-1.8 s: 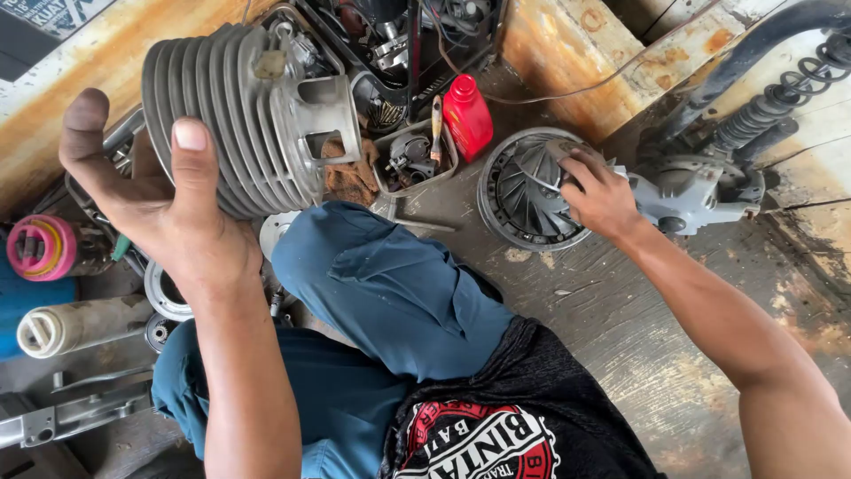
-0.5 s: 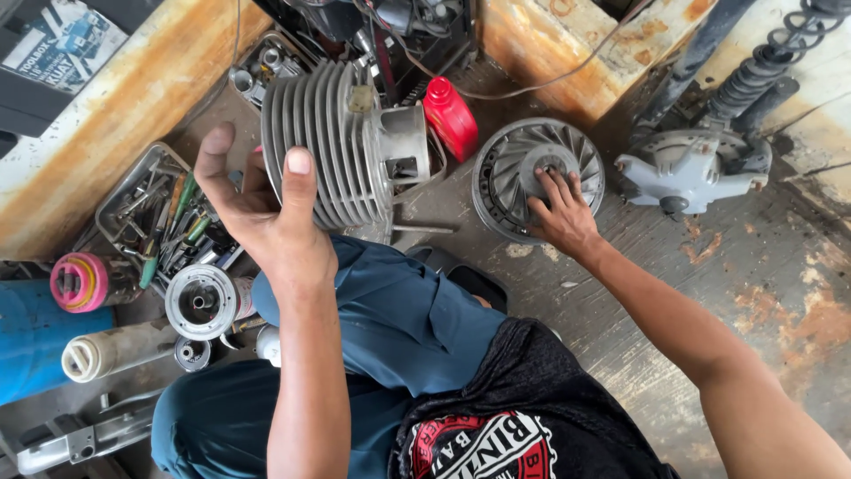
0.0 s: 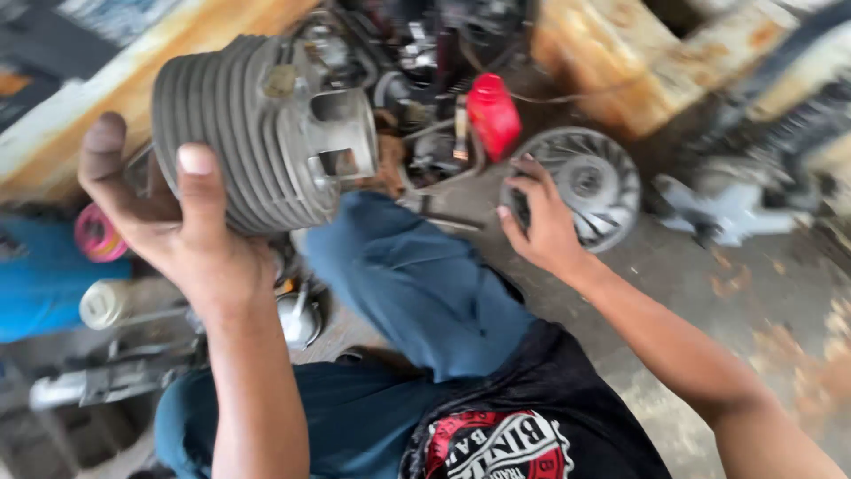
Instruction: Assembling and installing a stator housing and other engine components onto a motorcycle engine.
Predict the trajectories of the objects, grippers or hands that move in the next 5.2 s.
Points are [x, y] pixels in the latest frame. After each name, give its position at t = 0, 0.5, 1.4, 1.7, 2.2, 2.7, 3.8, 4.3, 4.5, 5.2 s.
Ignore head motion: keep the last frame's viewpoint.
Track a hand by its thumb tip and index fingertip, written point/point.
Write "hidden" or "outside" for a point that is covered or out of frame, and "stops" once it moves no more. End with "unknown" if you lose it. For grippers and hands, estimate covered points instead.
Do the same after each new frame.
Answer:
finned metal engine cylinder: [259, 136] outside [24, 333] [41, 339] [59, 330] [61, 333] [60, 347] [86, 331] [115, 322] [178, 308]
round silver flywheel housing: [219, 268] [219, 268] [219, 268] [219, 268] [219, 268] [213, 269] [133, 162] [96, 200] [107, 191] [140, 173]
left hand: [199, 163]/[117, 126] outside outside outside [14, 327]/outside [14, 330]/outside [4, 366]/outside [27, 334]/[20, 341] [99, 305]/[51, 325] [135, 303]/[135, 325]
right hand: [502, 209]/[511, 182] [115, 240]/[103, 213] [218, 251]/[247, 239] [220, 253]/[255, 237] [223, 247]/[246, 237] [232, 267]/[252, 252] [180, 174]/[173, 157] [150, 197]/[151, 175] [156, 186]/[156, 167] [182, 172]/[193, 158]

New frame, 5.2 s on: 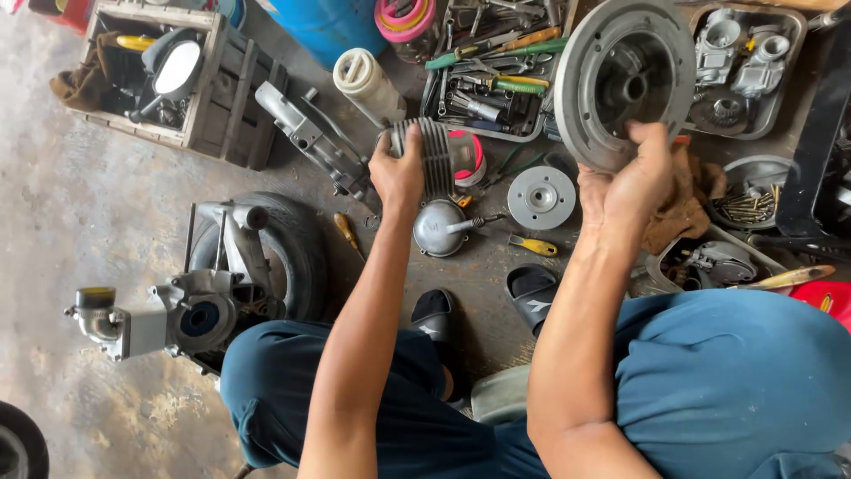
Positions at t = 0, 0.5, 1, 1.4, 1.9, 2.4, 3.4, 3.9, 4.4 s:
finned metal engine cylinder: [428, 157] [447, 128] [449, 125] [423, 182] [423, 182] [423, 182] hidden hidden hidden
round silver flywheel housing: [625, 84] [639, 81] [575, 79] [421, 114] [164, 347] outside outside outside outside
left hand: [417, 126]/[387, 131] [485, 159]/[464, 109] [496, 132]/[468, 110] [343, 45]/[392, 96] [114, 350]/[116, 317] outside outside outside outside
right hand: [638, 113]/[649, 101] [640, 118]/[681, 109] [582, 113]/[632, 93] [465, 152]/[475, 104] [238, 327]/[214, 275] outside outside unknown

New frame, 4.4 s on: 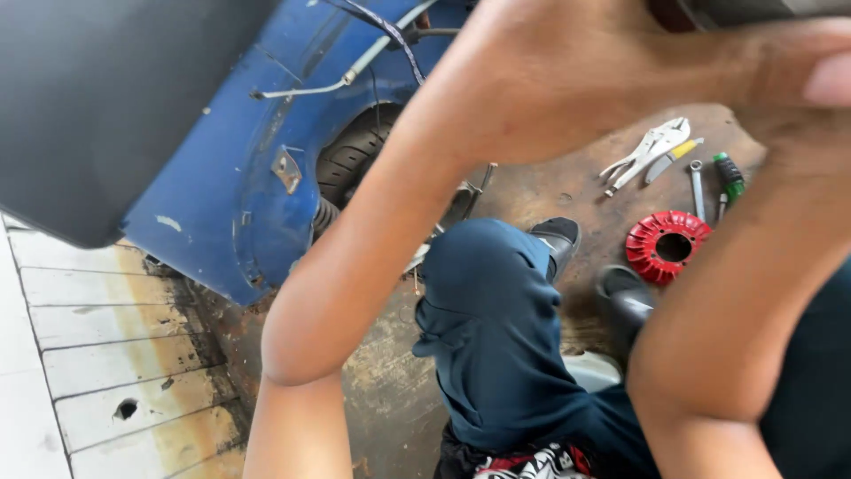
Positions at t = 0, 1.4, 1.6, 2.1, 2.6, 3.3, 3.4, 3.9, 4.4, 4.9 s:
round silver flywheel housing: [758, 11] [502, 241] [502, 243] [473, 229] [473, 223] [471, 219] [466, 217] [471, 212] [474, 274] [468, 287]
left hand: [762, 69]/[746, 18] [512, 277]/[447, 248] [485, 269]/[458, 253] [434, 233]/[438, 231] [447, 232]/[444, 235] [438, 230]/[436, 223] [434, 228]/[435, 220] [431, 221]/[443, 219] [415, 291]/[444, 264] [408, 306]/[438, 283]
right hand: [820, 73]/[837, 62] [524, 202]/[509, 195] [521, 187]/[518, 208] [470, 173]/[495, 198] [475, 165]/[494, 195] [478, 161]/[491, 181] [475, 163]/[492, 176] [468, 185]/[506, 181] [456, 189]/[465, 210] [449, 212]/[463, 220]

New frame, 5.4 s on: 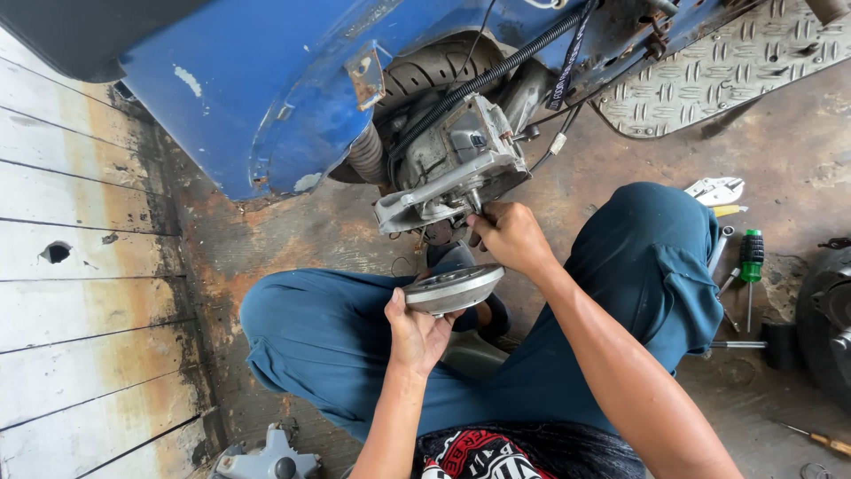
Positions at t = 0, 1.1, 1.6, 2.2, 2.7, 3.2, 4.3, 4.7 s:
round silver flywheel housing: [452, 289] [458, 288] [474, 274] [491, 230] [482, 205] [479, 193] stops
left hand: [388, 286]/[426, 272] [396, 284]/[433, 270] [414, 266]/[445, 257] [447, 214]/[467, 214] [440, 196]/[462, 198] [441, 192]/[458, 197] [435, 211]/[467, 205] [451, 202]/[467, 209]
right hand: [477, 219]/[478, 232] [468, 209]/[478, 217] [519, 189]/[502, 208] [528, 180]/[537, 192] [522, 166]/[532, 184] [506, 173]/[534, 179] [454, 215]/[534, 176] [471, 205]/[534, 175]

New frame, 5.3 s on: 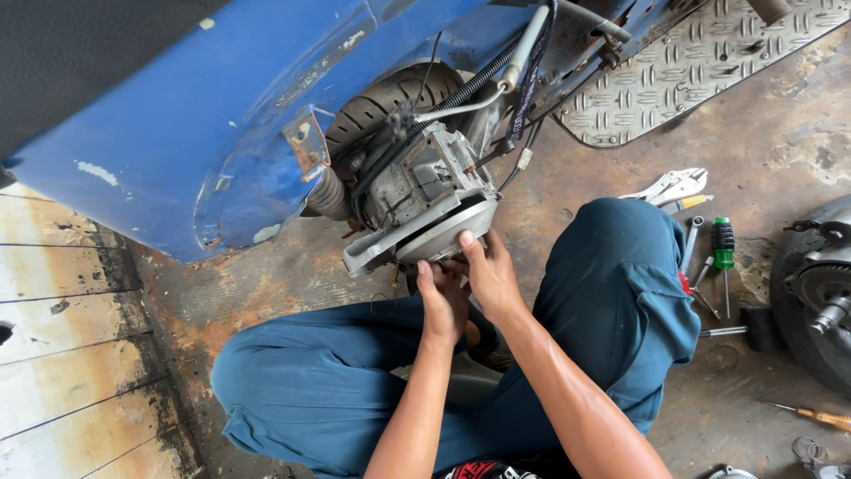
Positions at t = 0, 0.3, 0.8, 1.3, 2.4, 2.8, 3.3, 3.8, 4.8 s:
left hand: [416, 261]/[459, 256] [423, 260]/[464, 257] [415, 257]/[472, 244] [437, 253]/[456, 254] [405, 256]/[444, 247] [409, 256]/[450, 242] [401, 251]/[435, 232] [389, 293]/[380, 294] [417, 268]/[333, 248]
right hand: [469, 234]/[473, 225] [473, 226]/[462, 240] [473, 224]/[485, 229] [447, 249]/[495, 217] [498, 217]/[463, 238] [476, 241]/[498, 217] [429, 266]/[487, 217] [428, 261]/[472, 230] [430, 270]/[495, 217]

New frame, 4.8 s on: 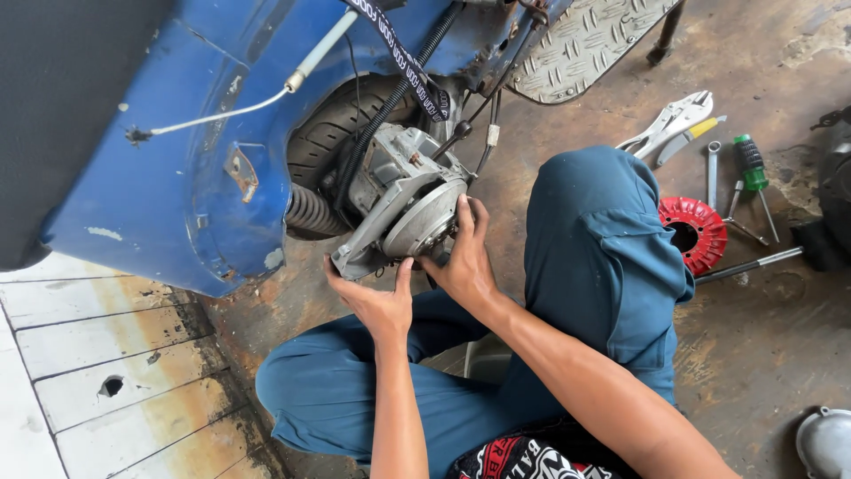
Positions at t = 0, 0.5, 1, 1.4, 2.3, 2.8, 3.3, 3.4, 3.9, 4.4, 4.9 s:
left hand: [410, 258]/[330, 256] [398, 273]/[328, 257] [396, 288]/[329, 257] [397, 292]/[329, 258] [411, 268]/[331, 260] [397, 275]/[328, 260] [397, 282]/[331, 257] [395, 283]/[330, 257] [399, 280]/[333, 254] [415, 261]/[332, 257] [420, 252]/[334, 262]
right hand: [424, 258]/[466, 193] [415, 239]/[440, 235] [466, 200]/[414, 253] [405, 259]/[466, 195] [468, 201]/[435, 246] [417, 263]/[458, 205] [472, 204]/[455, 237] [485, 208]/[474, 231] [412, 258]/[472, 204] [467, 205]/[429, 249] [455, 235]/[477, 202]

